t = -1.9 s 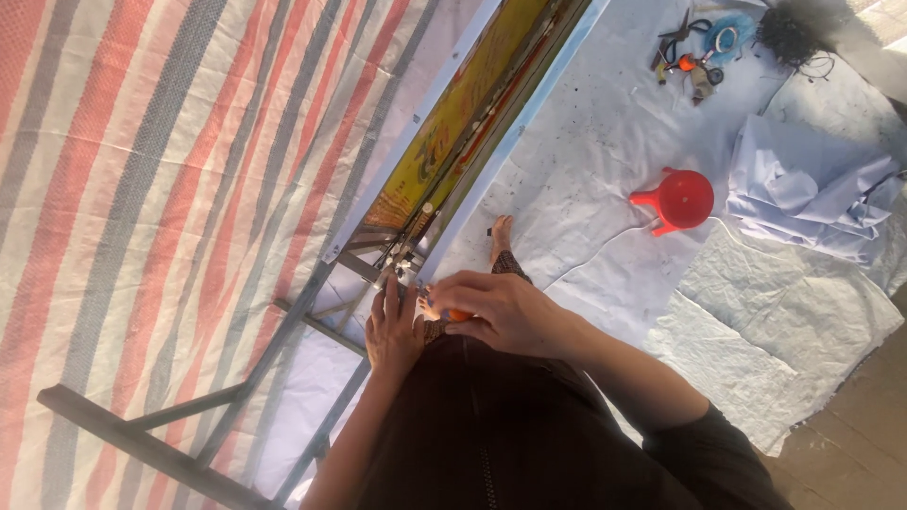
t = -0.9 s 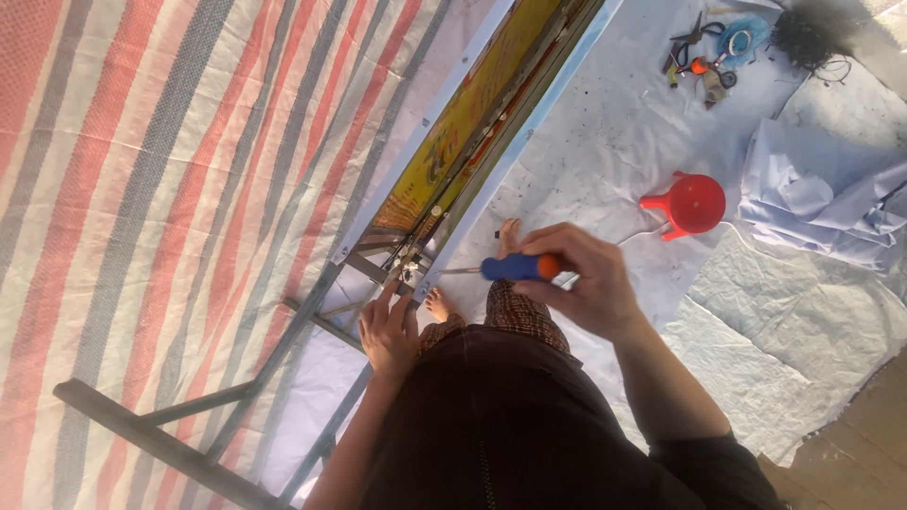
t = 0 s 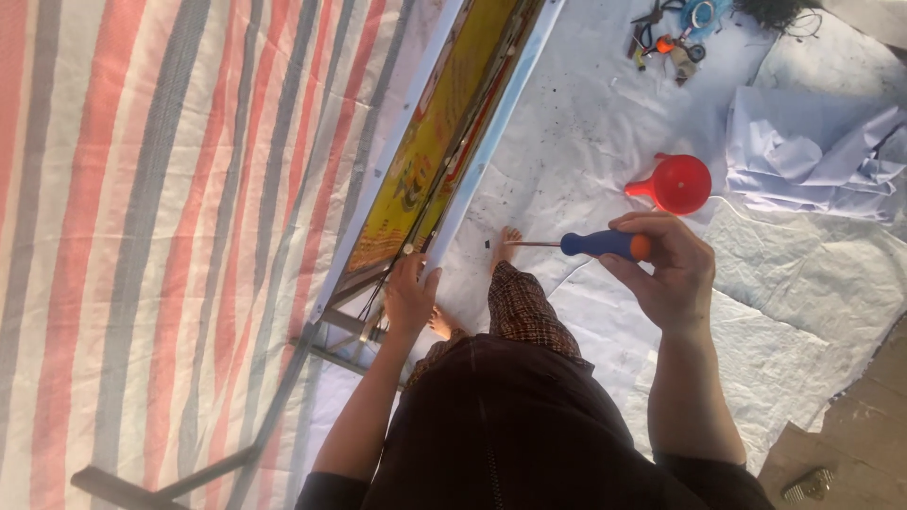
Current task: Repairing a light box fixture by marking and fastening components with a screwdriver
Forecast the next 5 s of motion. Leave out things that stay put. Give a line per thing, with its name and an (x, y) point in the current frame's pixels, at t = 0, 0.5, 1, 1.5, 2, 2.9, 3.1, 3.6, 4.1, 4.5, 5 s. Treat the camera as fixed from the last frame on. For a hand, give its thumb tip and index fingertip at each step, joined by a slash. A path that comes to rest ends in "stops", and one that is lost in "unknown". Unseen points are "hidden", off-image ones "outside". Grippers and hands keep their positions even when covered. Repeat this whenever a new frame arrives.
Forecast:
blue and orange screwdriver: (585, 244) (707, 109) (773, 43) outside outside outside outside outside outside outside outside
left hand: (439, 271)/(426, 261) (479, 159)/(467, 167) (492, 137)/(465, 148) (545, 23)/(521, 55) (529, 60)/(525, 74) (531, 53)/(525, 69) (540, 42)/(535, 64) (522, 66)/(506, 69) (481, 58)/(464, 70) (468, 3)/outside outside
right hand: (599, 254)/(622, 229) (723, 118)/(749, 91) (791, 52)/(818, 27) outside outside outside outside outside outside outside outside

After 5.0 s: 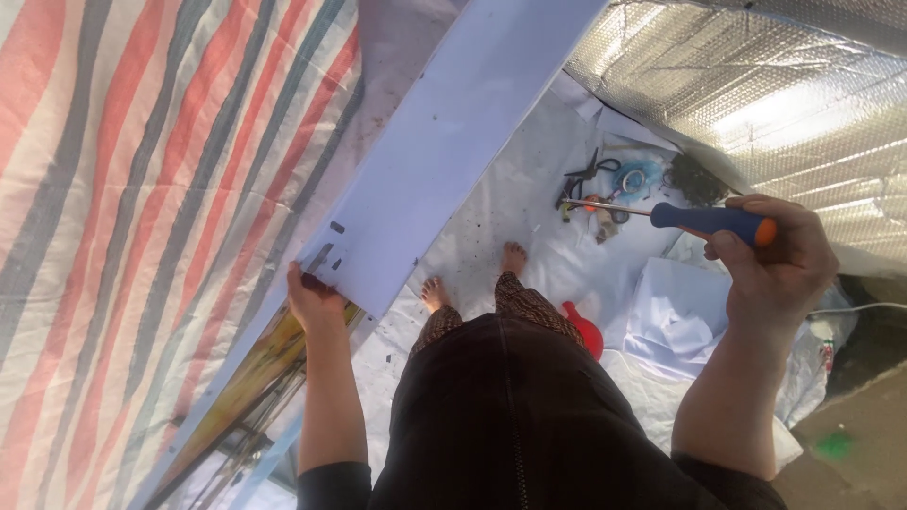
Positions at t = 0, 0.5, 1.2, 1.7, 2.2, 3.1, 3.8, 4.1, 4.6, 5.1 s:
blue and orange screwdriver: (676, 217) (744, 233) (795, 251) outside outside hidden (636, 214) (631, 218) (618, 229) (606, 260)
left hand: (293, 264)/(300, 258) (312, 273)/(328, 275) (352, 315)/(348, 325) (311, 302)/(319, 302) (469, 258)/(442, 253) (522, 238)/(520, 235) (520, 223)/(519, 226) (503, 266)/(506, 263) (577, 268)/(582, 268) (561, 310)/(565, 303)
right hand: (714, 231)/(748, 211) (791, 258)/(830, 249) (842, 281)/(881, 278) outside outside (619, 210)/(617, 212) (612, 195)/(614, 194) (602, 222)/(599, 228) (595, 255)/(595, 255) (581, 309)/(583, 310)

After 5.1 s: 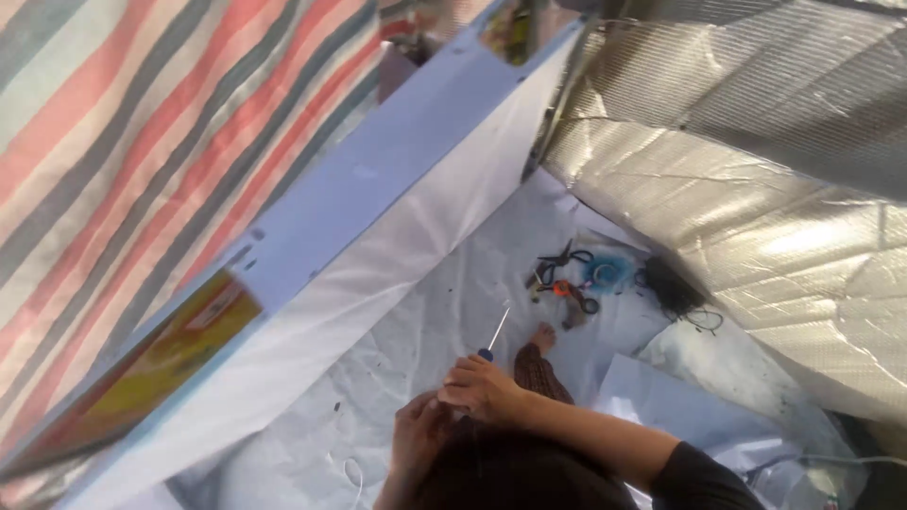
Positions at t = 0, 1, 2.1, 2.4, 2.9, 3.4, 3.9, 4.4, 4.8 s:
blue and orange screwdriver: (488, 350) (373, 336) (369, 304) (359, 306) (344, 295) (349, 292) (325, 282) (289, 267) (278, 252)
small metal screw: hidden (289, 349) (281, 286) (274, 281) (328, 286) (342, 289) (346, 294) (251, 255) (246, 250)
left hand: (444, 400)/(452, 396) (282, 355)/(293, 344) (276, 289)/(286, 279) (270, 285)/(280, 275) (322, 289)/(333, 281) (352, 305)/(353, 289) (351, 308)/(356, 293) (336, 312)/(344, 304) (327, 312)/(328, 287)
right hand: (443, 394)/(448, 399) (425, 322)/(420, 318) (424, 303)/(419, 302) (413, 309)/(409, 307) (353, 317)/(365, 300) (362, 313)/(368, 303) (338, 300)/(339, 289) (294, 280)/(297, 268) (285, 266)/(280, 244)

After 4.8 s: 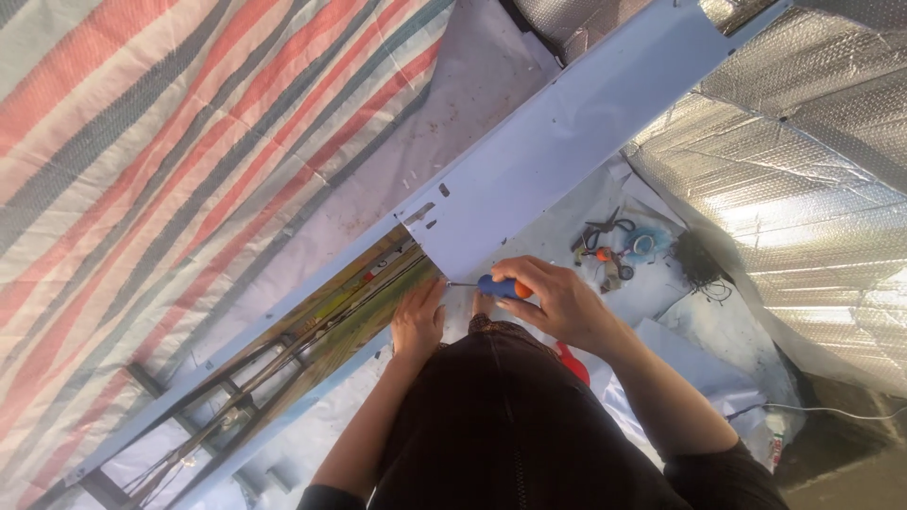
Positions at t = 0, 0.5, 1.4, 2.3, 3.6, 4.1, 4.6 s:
right hand: (505, 303)/(496, 277) (502, 299)/(499, 266) (488, 319)/(482, 287) (496, 315)/(497, 283) (494, 303)/(496, 277) (495, 309)/(492, 282) (493, 311)/(488, 286)

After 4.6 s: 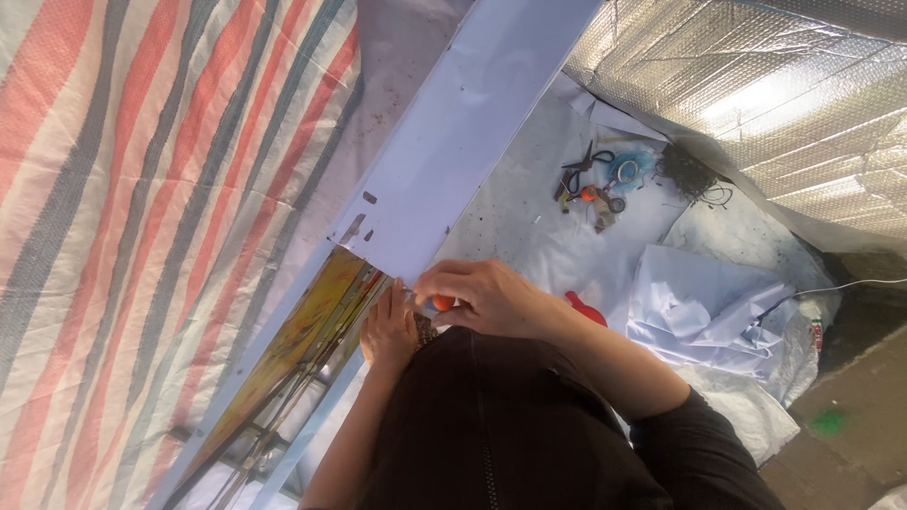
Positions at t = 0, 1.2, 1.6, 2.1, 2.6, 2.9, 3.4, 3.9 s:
blue and orange screwdriver: (429, 299) (426, 303) (430, 301) (511, 245) (552, 244) (547, 248) (551, 218) (450, 254)
left hand: (410, 309)/(399, 281) (408, 310)/(398, 284) (405, 309)/(402, 287) (380, 274)/(374, 265) (385, 266)/(382, 255) (396, 320)/(385, 301) (330, 419)/(328, 408) (291, 454)/(295, 453)
right hand: (428, 322)/(416, 299) (424, 325)/(420, 295) (424, 326)/(423, 293) (539, 262)/(551, 230) (581, 254)/(595, 232) (579, 256)/(591, 234) (594, 231)/(591, 216) (458, 314)/(424, 270)

